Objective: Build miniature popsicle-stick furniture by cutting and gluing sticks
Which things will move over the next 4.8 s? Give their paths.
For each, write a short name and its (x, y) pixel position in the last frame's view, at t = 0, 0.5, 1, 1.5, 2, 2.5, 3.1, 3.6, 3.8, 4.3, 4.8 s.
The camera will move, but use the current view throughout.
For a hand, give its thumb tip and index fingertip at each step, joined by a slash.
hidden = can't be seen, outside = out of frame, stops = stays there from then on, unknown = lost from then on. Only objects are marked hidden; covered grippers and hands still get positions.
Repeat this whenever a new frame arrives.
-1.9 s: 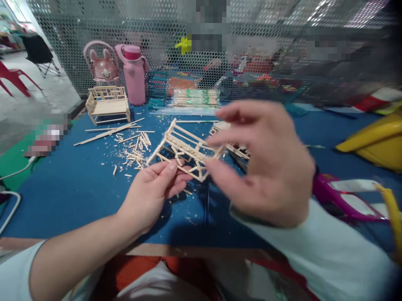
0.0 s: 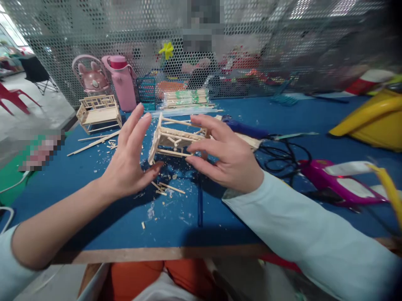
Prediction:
miniature wooden stick bench: (180, 140) (179, 151) stops
left hand: (177, 166)/(173, 123) (188, 174)/(184, 165) (194, 174)/(194, 167) (199, 166)/(198, 171) (197, 165)/(202, 172) (201, 174)/(207, 169) (196, 167)/(192, 165) (196, 163)/(189, 168) (195, 163)/(190, 168) (196, 164)/(190, 169) (198, 164)/(190, 170)
right hand: (203, 160)/(202, 156) (202, 169)/(200, 167) (203, 170)/(200, 169) (202, 170)/(199, 170) (204, 167)/(194, 165) (196, 164)/(192, 162) (195, 165)/(190, 163) (199, 164)/(196, 167) (203, 164)/(199, 169) (201, 162)/(199, 169) (198, 162)/(194, 166)

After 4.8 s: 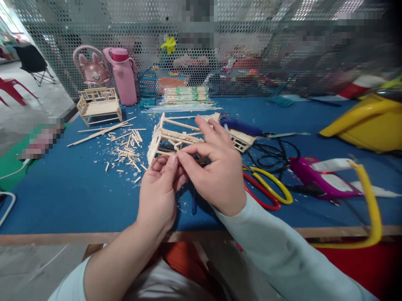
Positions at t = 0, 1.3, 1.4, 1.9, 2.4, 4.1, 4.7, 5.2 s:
miniature wooden stick bench: (179, 140) (181, 134) (179, 137) (171, 141) (163, 134) stops
blue hot glue gun: (242, 126) (242, 126) (242, 126) (242, 126) (242, 126) (275, 144) (256, 139) (250, 137)
right hand: (197, 154)/(192, 157) (197, 148)/(194, 152) (197, 151)/(193, 154) (192, 160)/(190, 163) (205, 151)/(202, 124) (263, 159)/(259, 143) (247, 155)/(240, 146) (246, 153)/(235, 136)

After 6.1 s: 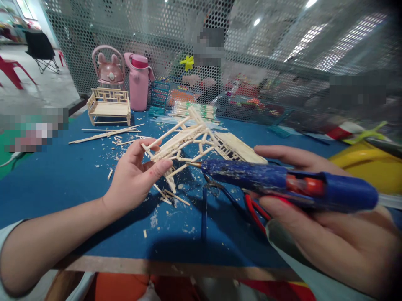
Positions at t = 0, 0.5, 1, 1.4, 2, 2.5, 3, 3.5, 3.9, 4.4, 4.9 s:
miniature wooden stick bench: (180, 149) (178, 148) (173, 143) (172, 142) (171, 146) (174, 149) (176, 149) (177, 150) (175, 149) (170, 142) (160, 134)
blue hot glue gun: (290, 182) (288, 182) (301, 149) (247, 151) (256, 155) stops
thin wooden stick: (178, 197) (178, 197) (178, 197) (178, 197) (173, 202) (210, 188) (202, 167) (200, 168) (199, 168) (194, 171) (184, 174)
left hand: (186, 162)/(174, 152) (184, 161)/(173, 151) (178, 156)/(169, 150) (177, 155)/(168, 149) (177, 157)/(167, 148) (178, 161)/(170, 152) (181, 164)/(172, 153) (181, 164)/(172, 152) (180, 162)/(171, 153) (169, 149)/(172, 152) (165, 141)/(160, 146)
right hand: (269, 192)/(257, 167) (270, 193)/(260, 171) (288, 159)/(285, 146) (263, 158)/(267, 142) (197, 198)/(197, 205) (231, 192)/(216, 193) (231, 176)/(212, 167) (228, 176)/(211, 170) (226, 177)/(211, 170) (216, 173)/(207, 171) (207, 186)/(203, 184)

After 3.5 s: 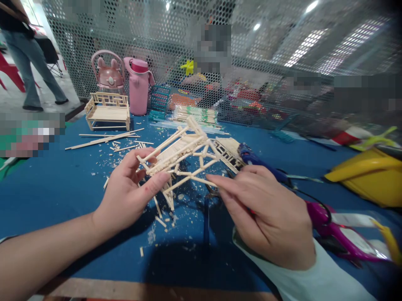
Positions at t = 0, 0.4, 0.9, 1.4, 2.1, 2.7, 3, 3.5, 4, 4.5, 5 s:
miniature wooden stick bench: (178, 158) (176, 157) (170, 150) (159, 141) (162, 142) (162, 144) (167, 145) (166, 143) (174, 154) (170, 156) (175, 165)
thin wooden stick: (204, 181) (202, 181) (196, 179) (186, 182) (187, 186) (187, 186) (187, 186) (187, 186) (187, 186) hidden hidden
left hand: (182, 174)/(172, 159) (182, 172)/(172, 161) (169, 157)/(172, 160) (165, 149)/(160, 154) (169, 149)/(163, 155) (167, 153)/(162, 162) (171, 153)/(165, 161) (171, 146)/(168, 152) (176, 158)/(171, 166) (175, 164)/(170, 174) (177, 183)/(177, 184)
right hand: (235, 188)/(216, 181) (232, 189)/(215, 181) (220, 181)/(209, 179) (209, 194)/(205, 193) (161, 208)/(157, 206) (175, 219)/(160, 211) (182, 219)/(172, 213) (211, 244)/(201, 244) (245, 172)/(242, 178) unknown

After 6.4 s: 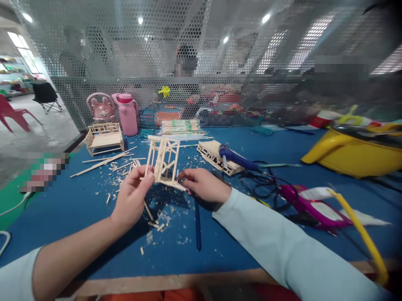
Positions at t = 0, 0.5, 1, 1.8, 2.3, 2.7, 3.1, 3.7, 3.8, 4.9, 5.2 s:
short wooden stick piece: (193, 173) (191, 169) (184, 181) (174, 178) (172, 180) (176, 186) (169, 189) (166, 188) (167, 189) (174, 185) (176, 183)
left hand: (168, 173)/(168, 175) (170, 180)/(168, 181) (171, 183)/(164, 174) (173, 186)/(169, 180) (172, 187)/(169, 182) (170, 184)/(163, 175) (172, 188)/(175, 189) (176, 185)/(180, 189) (176, 185)/(180, 190) (174, 192)/(166, 202) (178, 192)/(168, 198)
right hand: (198, 183)/(192, 184) (201, 170)/(202, 171) (195, 180)/(196, 183) (188, 180)/(190, 187) (188, 180)/(190, 187) (191, 185)/(193, 190) (187, 189)/(189, 192) (214, 170)/(205, 166) (212, 169)/(205, 154) (189, 189)/(189, 190) (189, 187)/(189, 188)

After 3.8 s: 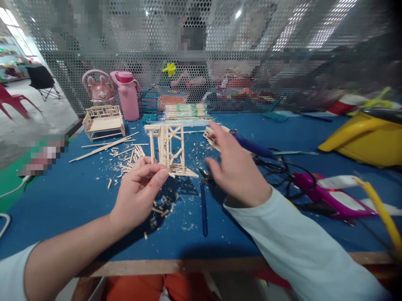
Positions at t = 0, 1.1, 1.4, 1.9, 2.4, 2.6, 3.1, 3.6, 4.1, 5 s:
miniature wooden stick bench: (167, 150) (166, 154) (166, 154) (164, 175) (173, 165) (176, 162) (184, 166) stops
short wooden stick piece: (171, 176) (179, 171) (181, 169) (193, 160) (207, 151) (203, 156) (202, 195) (183, 209) (188, 184) (184, 180)
left hand: (182, 172)/(186, 177) (180, 178)/(170, 189) (184, 179)/(173, 185) (197, 148)/(205, 142) unknown
right hand: (222, 155)/(215, 138) (196, 176)/(196, 178) (196, 173)/(197, 175) (194, 185)/(195, 191) (218, 159)/(221, 162) (215, 160)/(218, 162) (217, 191)/(218, 199) (196, 209)/(200, 217) (203, 187)/(202, 188) (201, 183)/(201, 187)

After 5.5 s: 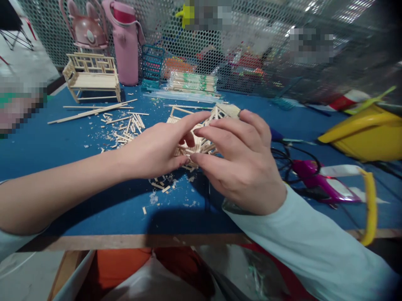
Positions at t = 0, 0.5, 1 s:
right hand: (209, 155)/(207, 166) (215, 160)/(211, 144) (209, 156)/(205, 140)

